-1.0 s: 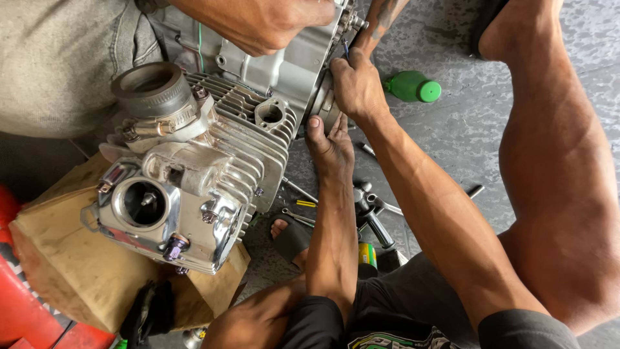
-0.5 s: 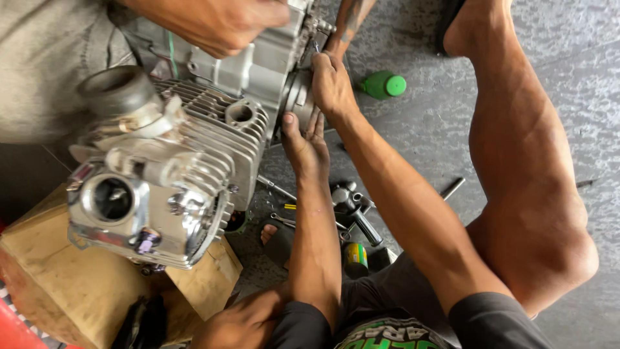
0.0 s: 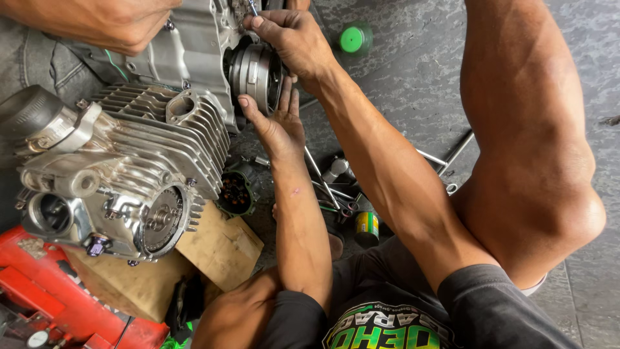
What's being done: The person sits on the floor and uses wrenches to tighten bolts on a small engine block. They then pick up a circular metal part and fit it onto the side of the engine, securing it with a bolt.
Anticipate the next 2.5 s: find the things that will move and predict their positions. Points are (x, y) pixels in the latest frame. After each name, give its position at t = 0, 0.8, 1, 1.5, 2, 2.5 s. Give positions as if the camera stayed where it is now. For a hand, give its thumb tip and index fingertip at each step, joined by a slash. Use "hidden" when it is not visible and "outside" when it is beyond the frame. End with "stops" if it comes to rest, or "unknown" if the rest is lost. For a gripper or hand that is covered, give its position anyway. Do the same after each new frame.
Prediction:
right hand: (252, 20)/(246, 21) (246, 23)/(246, 37) (244, 22)/(246, 39) (244, 21)/(244, 33) (240, 22)/(239, 33) (240, 18)/(252, 46)

